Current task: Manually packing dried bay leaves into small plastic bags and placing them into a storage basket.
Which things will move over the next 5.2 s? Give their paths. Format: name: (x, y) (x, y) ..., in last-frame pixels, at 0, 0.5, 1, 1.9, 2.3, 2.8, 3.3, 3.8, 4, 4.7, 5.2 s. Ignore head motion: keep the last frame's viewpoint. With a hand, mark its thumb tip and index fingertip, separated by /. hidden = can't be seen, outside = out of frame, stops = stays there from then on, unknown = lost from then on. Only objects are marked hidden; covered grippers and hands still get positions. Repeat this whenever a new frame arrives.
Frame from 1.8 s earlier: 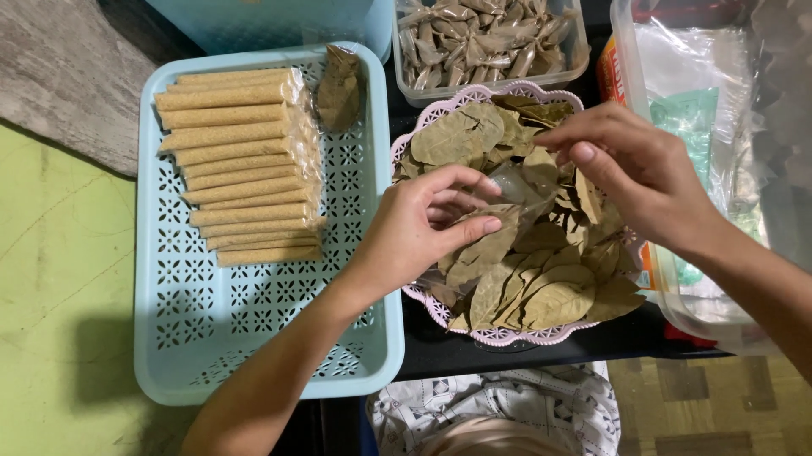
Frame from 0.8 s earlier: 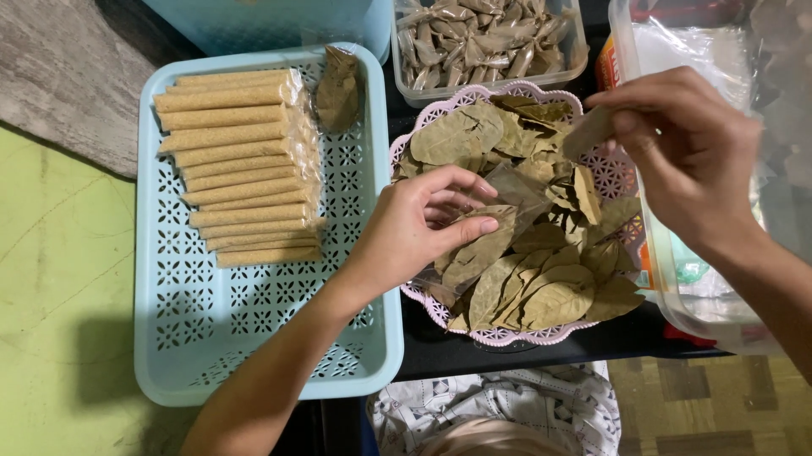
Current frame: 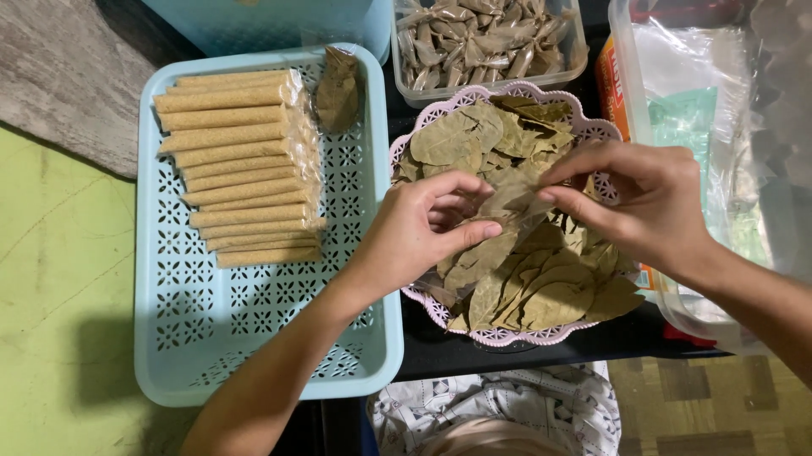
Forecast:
small dried bay leaf: (515, 195) (503, 220) hidden hidden hidden hidden hidden hidden hidden hidden hidden
small dried bay leaf: hidden hidden hidden hidden hidden hidden hidden (579, 121) (561, 149) (509, 200) hidden
left hand: (494, 234)/(495, 200) (494, 230)/(496, 197) (490, 224)/(492, 188) (488, 222)/(488, 186) (488, 222)/(488, 186) (486, 222)/(486, 186) (485, 219)/(485, 183) (486, 221)/(486, 186) (488, 224)/(488, 189) (488, 224)/(499, 185) (490, 217)/(489, 175)
right hand: (548, 196)/(550, 179) (528, 222)/(502, 199) (550, 185)/(535, 163) (573, 149)/(554, 142) (536, 184)/(534, 145) (559, 164)/(556, 151) (543, 175)/(531, 171) (603, 114)/(602, 92) (584, 142)/(583, 125) (529, 203)/(525, 194) (552, 177)/(543, 164)

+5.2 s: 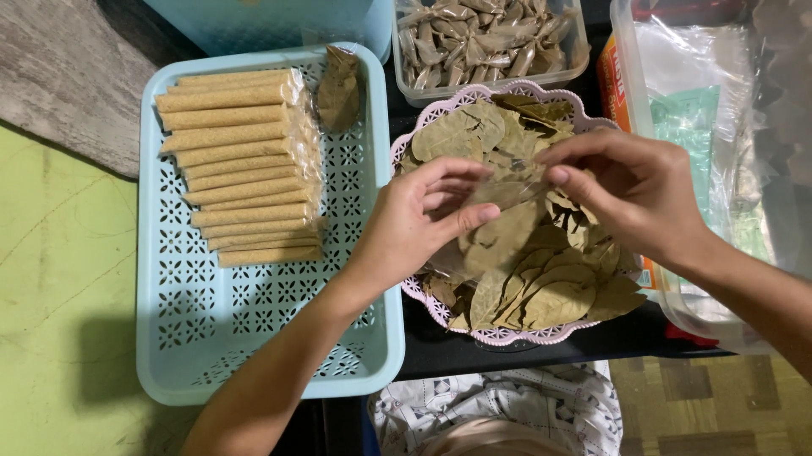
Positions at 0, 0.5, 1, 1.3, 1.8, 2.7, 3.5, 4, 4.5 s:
small clear plastic bag of bay leaves: (497, 228) (506, 218) (475, 173) (476, 176) (487, 184) (486, 185) (484, 181) (486, 183) (486, 197)
large dried bay leaf: hidden hidden hidden hidden hidden hidden (561, 168) (543, 169) (568, 117)
left hand: (491, 217)/(490, 175) (491, 225)/(490, 181) (459, 183)/(454, 155) (461, 186)/(461, 155) (470, 198)/(469, 162) (470, 198)/(471, 165) (467, 192)/(468, 162) (467, 193)/(469, 163) (470, 202)/(471, 170)
right hand: (553, 177)/(544, 164) (561, 171)/(553, 162) (573, 156)/(559, 146) (600, 167)/(569, 178) (597, 192)/(572, 134) (555, 192)/(533, 159) (594, 172)/(596, 169) (565, 183)/(543, 125) (586, 128)/(581, 121)

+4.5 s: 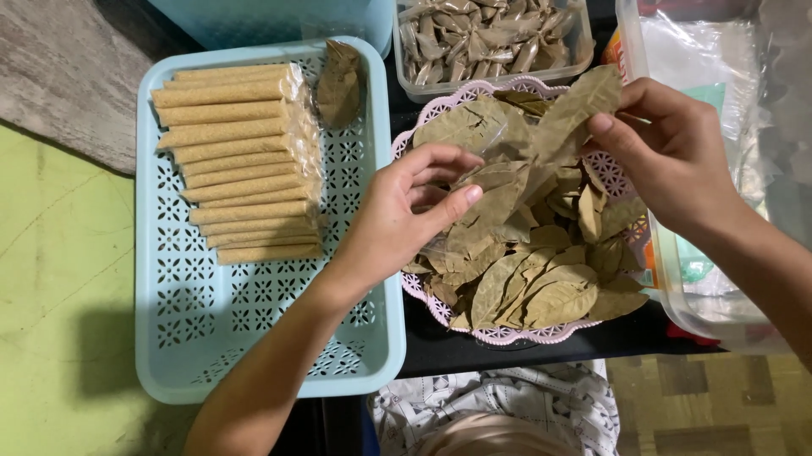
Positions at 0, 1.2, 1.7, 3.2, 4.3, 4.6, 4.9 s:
small clear plastic bag of bay leaves: (491, 196) (494, 215) (495, 220) (513, 194) (507, 207) (511, 199) (510, 195)
large dried bay leaf: (575, 114) (568, 136) (521, 193) (534, 167) (520, 192) (527, 184) (532, 177)
left hand: (475, 202)/(476, 168) (482, 215)/(490, 185) (486, 214)/(497, 186) (483, 227)/(487, 174) (484, 218)/(491, 172) (484, 216)/(480, 166) (485, 219)/(483, 176)
right hand: (593, 126)/(588, 119) (590, 136)/(622, 91) (555, 185)/(553, 171) (585, 148)/(592, 134) (558, 183)/(543, 179) (561, 176)/(558, 167) (566, 168)/(567, 154)

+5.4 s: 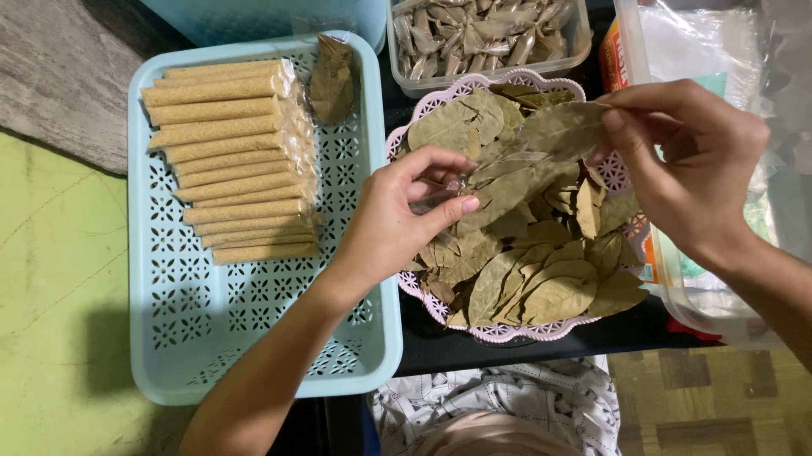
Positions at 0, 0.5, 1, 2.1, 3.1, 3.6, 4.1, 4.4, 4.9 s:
small clear plastic bag of bay leaves: (507, 180) (512, 172) (507, 154) (497, 166) (478, 172) (471, 176) (483, 187) (488, 181) (484, 176)
large dried bay leaf: (561, 132) (583, 118) (604, 117) (541, 152) (520, 163) (499, 176) (507, 176) (514, 169) (511, 165)
left hand: (475, 208)/(475, 171) (472, 206)/(472, 173) (452, 183)/(458, 165) (467, 176)/(462, 169) (456, 181)/(419, 110) (446, 178)/(432, 115) (444, 186)/(444, 115) (446, 187)/(447, 110) (453, 174)/(453, 123)
right hand: (607, 115)/(609, 103) (637, 87)/(635, 83) (653, 78)/(648, 77) (581, 132)/(583, 142) (570, 150)/(553, 141) (551, 176)/(538, 162) (562, 161)/(561, 148) (565, 154)/(574, 141) (566, 156)/(558, 131)

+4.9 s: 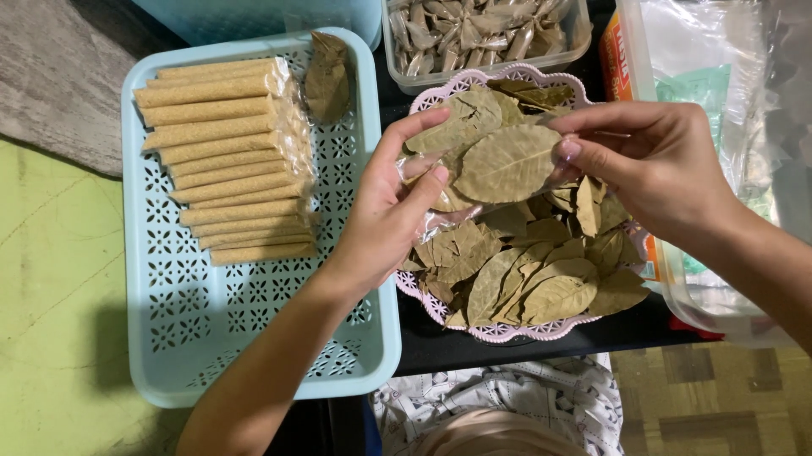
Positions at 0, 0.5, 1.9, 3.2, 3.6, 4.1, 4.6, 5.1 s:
small clear plastic bag of bay leaves: (480, 175) (486, 187) (540, 180) (494, 182) (491, 191) (493, 219) (497, 209) (510, 204)
large dried bay leaf: (507, 163) (494, 181) hidden hidden hidden hidden hidden hidden
left hand: (447, 173)/(447, 121) (448, 178)/(461, 122) (503, 244)/(494, 162) (479, 204)/(475, 185) (471, 190)/(488, 167) (486, 209)/(506, 192) (486, 218)/(491, 174) (481, 204)/(493, 170)
right hand: (562, 154)/(554, 127) (549, 174)/(551, 160) (591, 127)/(589, 115) (526, 207)/(517, 170) (525, 205)/(519, 156) (539, 195)/(534, 177) (560, 162)/(564, 143) (581, 137)/(599, 119)

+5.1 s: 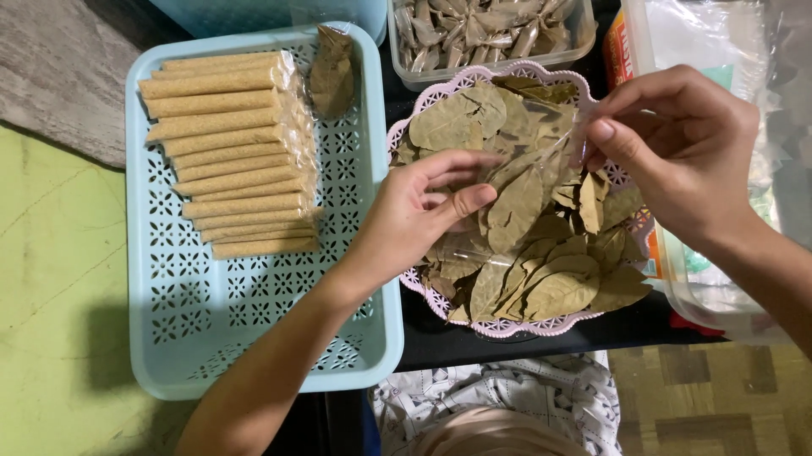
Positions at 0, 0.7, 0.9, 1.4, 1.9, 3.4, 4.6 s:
small clear plastic bag of bay leaves: (518, 196) (340, 63) (312, 71) (330, 82) stops
left hand: (488, 196)/(500, 164) (302, 75)/(297, 55) (276, 73)/(269, 57) (310, 96)/(310, 81) (309, 79)/(293, 76) (425, 130)/(412, 130) (486, 233)/(516, 218)
right hand: (589, 131)/(606, 114) (583, 130)/(569, 131) (568, 146)/(553, 140) (553, 160)/(537, 155) (551, 161)/(534, 157) (540, 181)/(544, 174) (674, 58)/(671, 59)

